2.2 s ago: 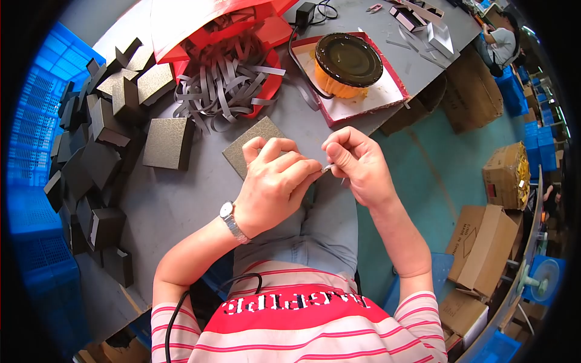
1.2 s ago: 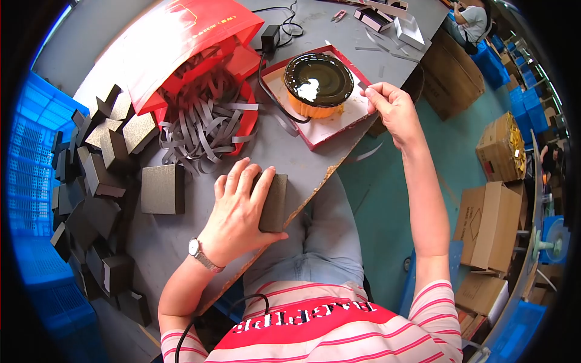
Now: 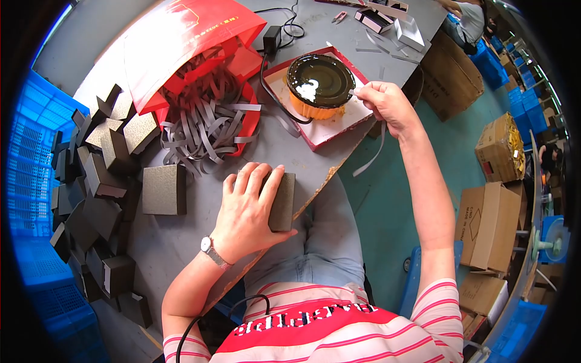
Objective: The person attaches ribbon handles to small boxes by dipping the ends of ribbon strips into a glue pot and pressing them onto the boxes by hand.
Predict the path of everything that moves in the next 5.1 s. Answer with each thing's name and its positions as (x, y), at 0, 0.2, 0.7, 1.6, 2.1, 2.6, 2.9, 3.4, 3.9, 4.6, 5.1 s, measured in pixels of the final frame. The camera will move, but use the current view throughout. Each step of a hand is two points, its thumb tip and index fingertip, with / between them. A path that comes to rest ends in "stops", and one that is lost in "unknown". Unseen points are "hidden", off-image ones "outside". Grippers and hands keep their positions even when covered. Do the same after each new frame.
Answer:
small dark gold-textured box: (274, 200) (274, 200) (270, 190) (261, 205) (266, 206) (269, 208) (272, 210) (261, 199) (285, 189) (290, 181) (287, 181)
gray ribbon strip: (381, 143) (383, 144) (367, 171) (293, 206) (307, 210) (304, 211) (312, 204) (323, 194) (359, 164) (356, 151) (353, 153)
left hand: (289, 231)/(282, 167) (288, 230)/(281, 167) (286, 217)/(265, 153) (271, 232)/(259, 161) (277, 231)/(268, 167) (275, 232)/(273, 169) (275, 230)/(277, 174) (272, 222)/(258, 160) (292, 215)/(287, 150) (298, 206)/(295, 142) unknown
right hand: (354, 89)/(358, 98) (355, 91)/(356, 98) (351, 127)/(352, 133) (297, 202)/(301, 207) (285, 215)/(292, 218) (287, 217)/(296, 215) (289, 219)/(295, 214) (365, 183)/(368, 183) (403, 134)/(397, 135) (350, 101)/(352, 108) (349, 98)/(351, 110)

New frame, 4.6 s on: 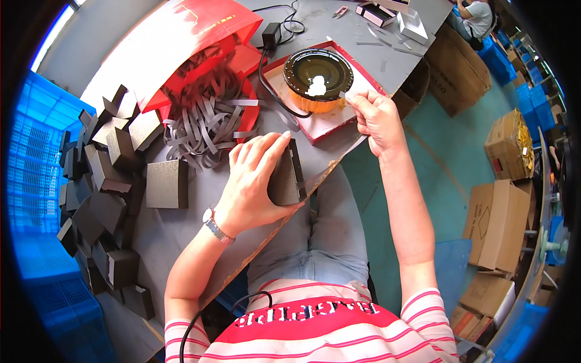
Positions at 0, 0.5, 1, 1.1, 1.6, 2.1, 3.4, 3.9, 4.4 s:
small dark gold-textured box: (286, 174) (284, 174) (281, 174) (283, 174) (283, 176) (266, 197) (198, 236) (211, 219) (205, 227)
gray ribbon strip: (355, 144) (352, 147) (336, 189) (335, 189) (329, 186) (305, 197) (247, 208) (247, 173) (232, 176)
right hand: (347, 93)/(350, 101) (346, 90)/(349, 103) (310, 151)/(312, 155) (301, 153)/(306, 156) (293, 154)/(303, 158) (278, 162)/(282, 165) (252, 193)/(246, 191) (265, 172)/(260, 162) (257, 170)/(258, 166)

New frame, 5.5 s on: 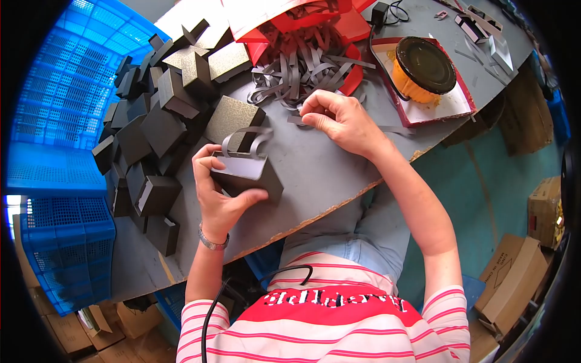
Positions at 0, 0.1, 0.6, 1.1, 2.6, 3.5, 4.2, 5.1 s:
small dark gold-textured box: (247, 177) (258, 175) (284, 195) (363, 185) (368, 161) (370, 163) (368, 156) (367, 149)
gray ribbon strip: (254, 131) (256, 123) (282, 166) (353, 158) (355, 135) (359, 137) (350, 119) (352, 114)
gray ribbon strip: (381, 129) (389, 131) (376, 158) (459, 100) (393, 177) (398, 186) (395, 184) (416, 173)
left hand: (265, 192)/(222, 166) (264, 184)/(228, 173) (276, 220)/(269, 158) (338, 214)/(361, 152) (366, 193)/(362, 109) (367, 192)/(368, 116) (367, 190)/(352, 99) (365, 184)/(358, 112)
right hand: (302, 119)/(306, 116) (309, 120)/(307, 117) (372, 139)/(368, 139) (461, 100)/(458, 106) (400, 175)/(402, 182) (385, 183)/(389, 186) (413, 191)/(412, 194) (471, 153)/(466, 150)

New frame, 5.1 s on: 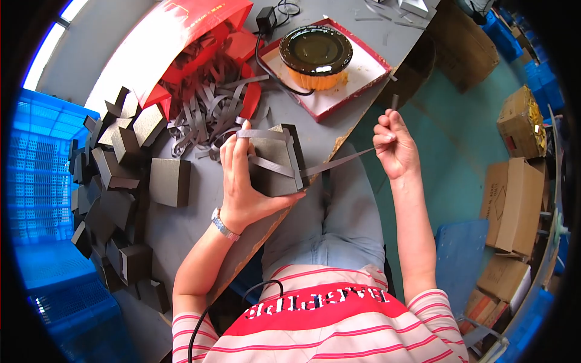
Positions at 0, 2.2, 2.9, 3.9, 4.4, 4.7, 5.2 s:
small dark gold-textured box: (277, 161) (291, 150) (288, 153) (294, 156) (256, 217) (194, 334) hidden
gray ribbon strip: (250, 135) (269, 121) (264, 123) (269, 127) (240, 208) (180, 325) hidden
gray ribbon strip: (345, 160) (355, 124) (338, 168) (327, 162) (311, 214) (227, 326) hidden
left hand: (293, 193)/(251, 132) (305, 180)/(273, 122) (304, 184)/(271, 132) (307, 184)/(276, 125) (270, 251)/(234, 188) (196, 358)/(183, 318) (218, 323)/(214, 316)
right hand: (396, 114)/(390, 113) (346, 65)/(351, 78) (319, 125)/(324, 132) (310, 133)/(317, 135) (289, 146)/(286, 148) (227, 160)/(221, 151) (245, 196)/(237, 197)

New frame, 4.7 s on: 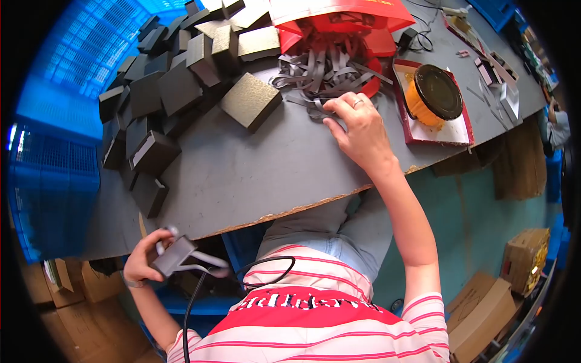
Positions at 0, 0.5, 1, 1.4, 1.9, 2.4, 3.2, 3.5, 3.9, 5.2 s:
small dark gold-textured box: (251, 102) (251, 102) (252, 101) (270, 101) (240, 149) (240, 140) (272, 151) (276, 149) (294, 153) hidden
gray ribbon strip: hidden (308, 131) (280, 130) (351, 190) (461, 130) (448, 160) (446, 161) (459, 133) (405, 140) (349, 179)
left hand: (162, 282)/(171, 234) (199, 259)/(196, 249) (238, 136)/(238, 109) (258, 123)/(274, 80) (246, 163)/(245, 116) (251, 169)/(242, 107) (269, 177)/(271, 114) (266, 176)/(281, 113) (290, 172)/(298, 106) unknown
right hand: (329, 121)/(330, 111) (322, 160)/(318, 156) (278, 137)/(288, 129) (353, 167)/(352, 164) (458, 129)/(456, 134) (463, 121)/(460, 127) (458, 118)/(458, 128) (458, 129)/(457, 137) (407, 139)/(408, 143) (331, 171)/(334, 177)

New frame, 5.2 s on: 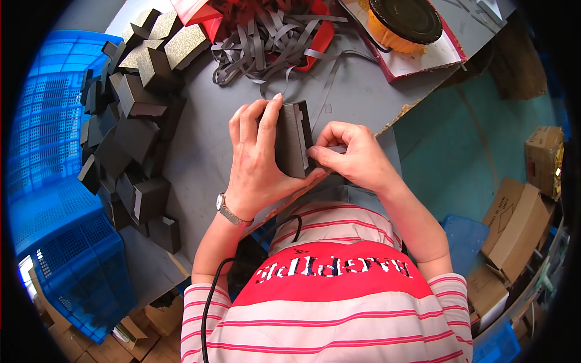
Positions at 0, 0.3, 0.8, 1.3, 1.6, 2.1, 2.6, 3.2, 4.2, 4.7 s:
small dark gold-textured box: hidden (293, 141) (295, 138) (300, 115) (335, 112) (354, 97) (355, 96) (355, 96) (350, 94) (353, 101)
gray ribbon strip: (336, 150) (332, 151) (341, 149) (386, 131) (416, 112) (427, 102) (426, 94) (423, 92) (387, 111) (383, 117)
right hand: (313, 151)/(319, 152) (313, 150)/(320, 151) (326, 154)/(329, 153) (443, 129)/(445, 129) (481, 94)/(473, 94) (452, 63)/(449, 63) (444, 45)/(442, 49) (438, 40)/(437, 50) (385, 97)/(387, 104) (374, 84)/(379, 91)

